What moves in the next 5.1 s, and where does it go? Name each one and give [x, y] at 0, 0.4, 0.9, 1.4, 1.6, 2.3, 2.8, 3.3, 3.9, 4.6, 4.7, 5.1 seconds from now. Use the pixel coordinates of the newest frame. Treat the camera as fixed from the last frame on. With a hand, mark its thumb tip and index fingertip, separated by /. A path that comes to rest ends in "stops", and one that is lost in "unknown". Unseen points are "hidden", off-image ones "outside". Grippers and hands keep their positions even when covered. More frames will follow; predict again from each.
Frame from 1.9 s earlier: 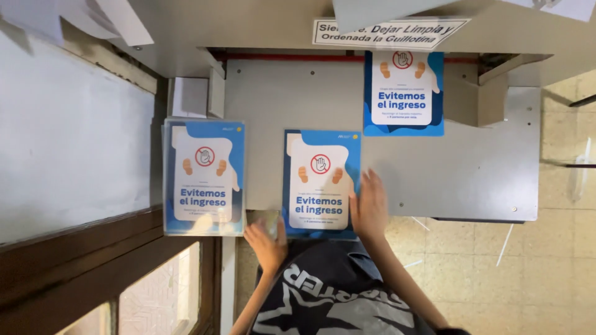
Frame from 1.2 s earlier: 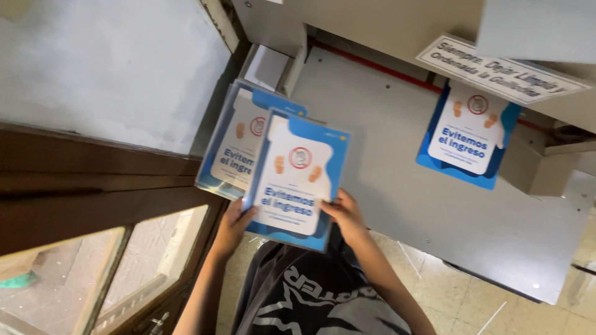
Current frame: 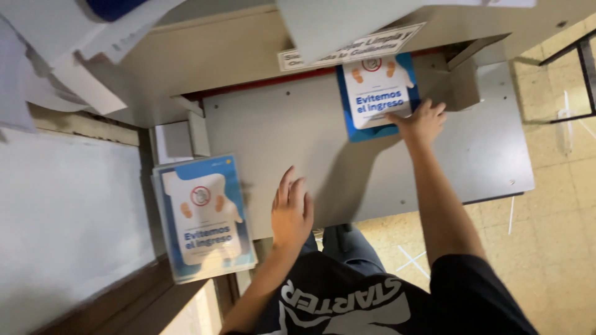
clear laminating pouch: [340, 20] outside outside outside outside [292, 195] [302, 187] [302, 187] [300, 186] [301, 183] [301, 184] [304, 180]
left hand: [304, 193]/[304, 181] [351, 40]/outside [348, 33]/[303, 6] outside outside [340, 218]/[334, 222] [345, 211]/[332, 201] [344, 210]/[329, 201] [345, 208]/[331, 205] [344, 207]/[332, 207] [344, 207]/[333, 207] [347, 210]/[332, 205]
right hand: [388, 117]/[423, 108] [379, 114]/[411, 107] [381, 115]/[404, 103] [381, 115]/[405, 101] [381, 114]/[403, 101] [332, 167]/[305, 163] [343, 172]/[338, 166] [345, 181]/[347, 169] [341, 179]/[342, 174] stops

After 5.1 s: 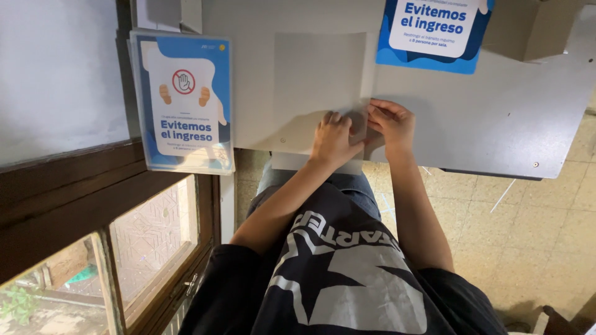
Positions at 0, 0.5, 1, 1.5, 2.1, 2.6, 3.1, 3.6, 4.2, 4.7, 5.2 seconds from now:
clear laminating pouch: [321, 100] [305, 96] [313, 88] [319, 84] [296, 102] [288, 85] [291, 84] [296, 84] stops
blue "Evitemos el ingreso" poster: [435, 11] [435, 11] [435, 11] [435, 11] [435, 11] [435, 11] [435, 11] outside stops
left hand: [363, 144]/[348, 134] [294, 157]/[300, 148] [342, 143]/[341, 109] [338, 127]/[339, 106] [347, 129]/[316, 98] [338, 116]/[306, 79] [328, 105]/[308, 81] [349, 109]/[314, 78] [342, 103]/[316, 78] [337, 106]/[316, 77] [336, 106]/[316, 78]
right hand: [367, 106]/[371, 102] [380, 105]/[365, 92] [374, 114]/[376, 87] [356, 54]/[348, 34] [305, 35]/[293, 31] [414, 42]/[452, 29] [420, 47]/[462, 30] [426, 43]/[464, 23] [453, 60]/[469, 40] [451, 67]/[466, 48] [447, 66]/[463, 46]

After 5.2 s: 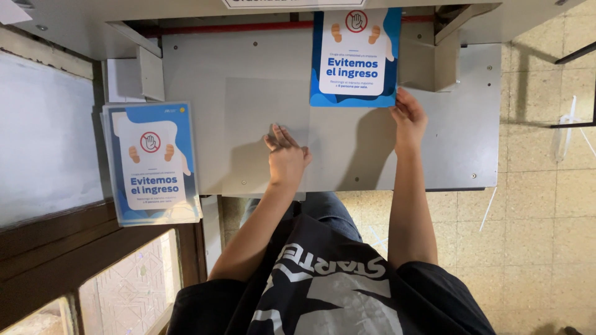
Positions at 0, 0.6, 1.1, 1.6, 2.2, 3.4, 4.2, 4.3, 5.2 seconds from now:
clear laminating pouch: [266, 138] [267, 136] [269, 132] [269, 128] [265, 133] [262, 139] [264, 134] [263, 133] [271, 125]
blue "Evitemos el ingreso" poster: [355, 51] [357, 47] [339, 121] [358, 124] [365, 136] [357, 135] [265, 89] [265, 88] [276, 93]
left hand: [304, 150]/[282, 129] [301, 146]/[283, 130] [310, 157]/[285, 127] [310, 159]/[282, 128] [307, 156]/[281, 131] [256, 151]/[265, 152] [261, 150]/[262, 140] [260, 149]/[262, 143] [266, 141]/[262, 148]
right hand: [390, 107]/[398, 90] [382, 77]/[398, 69] [379, 145]/[389, 134] [396, 153]/[405, 144] [396, 157]/[403, 148] [389, 176]/[397, 166] [331, 149]/[336, 139] [336, 146]/[340, 136] [349, 149]/[351, 139]

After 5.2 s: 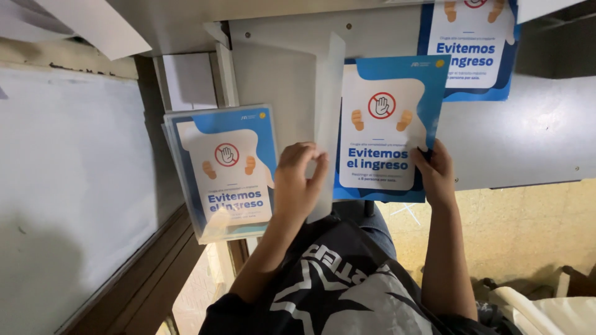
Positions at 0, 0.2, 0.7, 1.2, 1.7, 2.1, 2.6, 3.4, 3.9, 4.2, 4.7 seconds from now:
clear laminating pouch: [324, 130] [303, 129] [260, 156] [253, 170] [244, 173] stops
blue "Evitemos el ingreso" poster: [384, 129] [385, 130] [384, 131] [386, 132] [354, 140] [347, 138] stops
left hand: [324, 154]/[319, 161] [291, 157]/[286, 165] [225, 192]/[228, 195] [215, 190]/[203, 193] [311, 167]/[309, 170] [309, 167]/[307, 173] [308, 167]/[307, 175] stops
right hand: [409, 149]/[410, 136] [410, 149]/[410, 137] [410, 151]/[411, 137] [409, 150]/[411, 140] [381, 157]/[404, 128] [388, 151]/[396, 130] [390, 149]/[399, 130] [383, 145]/[392, 129] stops

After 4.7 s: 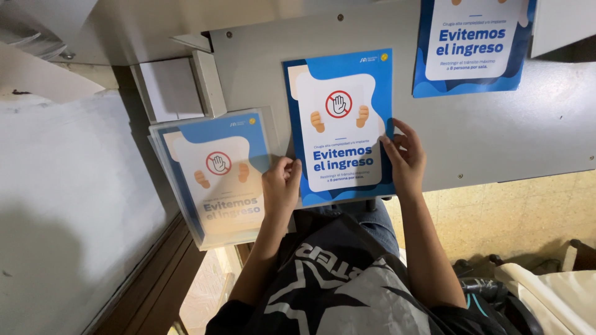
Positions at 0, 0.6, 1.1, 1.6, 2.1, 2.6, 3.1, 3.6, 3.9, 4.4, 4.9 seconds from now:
blue "Evitemos el ingreso" poster: [341, 128] [340, 129] [339, 129] [339, 123] [337, 118] [338, 117] stops
left hand: [298, 161]/[298, 167] [296, 161]/[296, 162] [296, 163]/[293, 158] [289, 172]/[286, 159] [287, 175]/[285, 159] [288, 177]/[286, 159] [293, 174]/[287, 157] [294, 170]/[290, 157] [294, 172]/[290, 157] [294, 166]/[287, 156] [293, 166]/[288, 156]
right hand: [380, 137]/[390, 120] [379, 138]/[389, 121] [379, 139]/[389, 122] [396, 152]/[399, 139] [404, 152]/[400, 139] [395, 151]/[398, 137] [384, 152]/[392, 139] [383, 151]/[391, 139] [383, 151]/[391, 140] [386, 143]/[391, 142] [384, 144]/[389, 142]

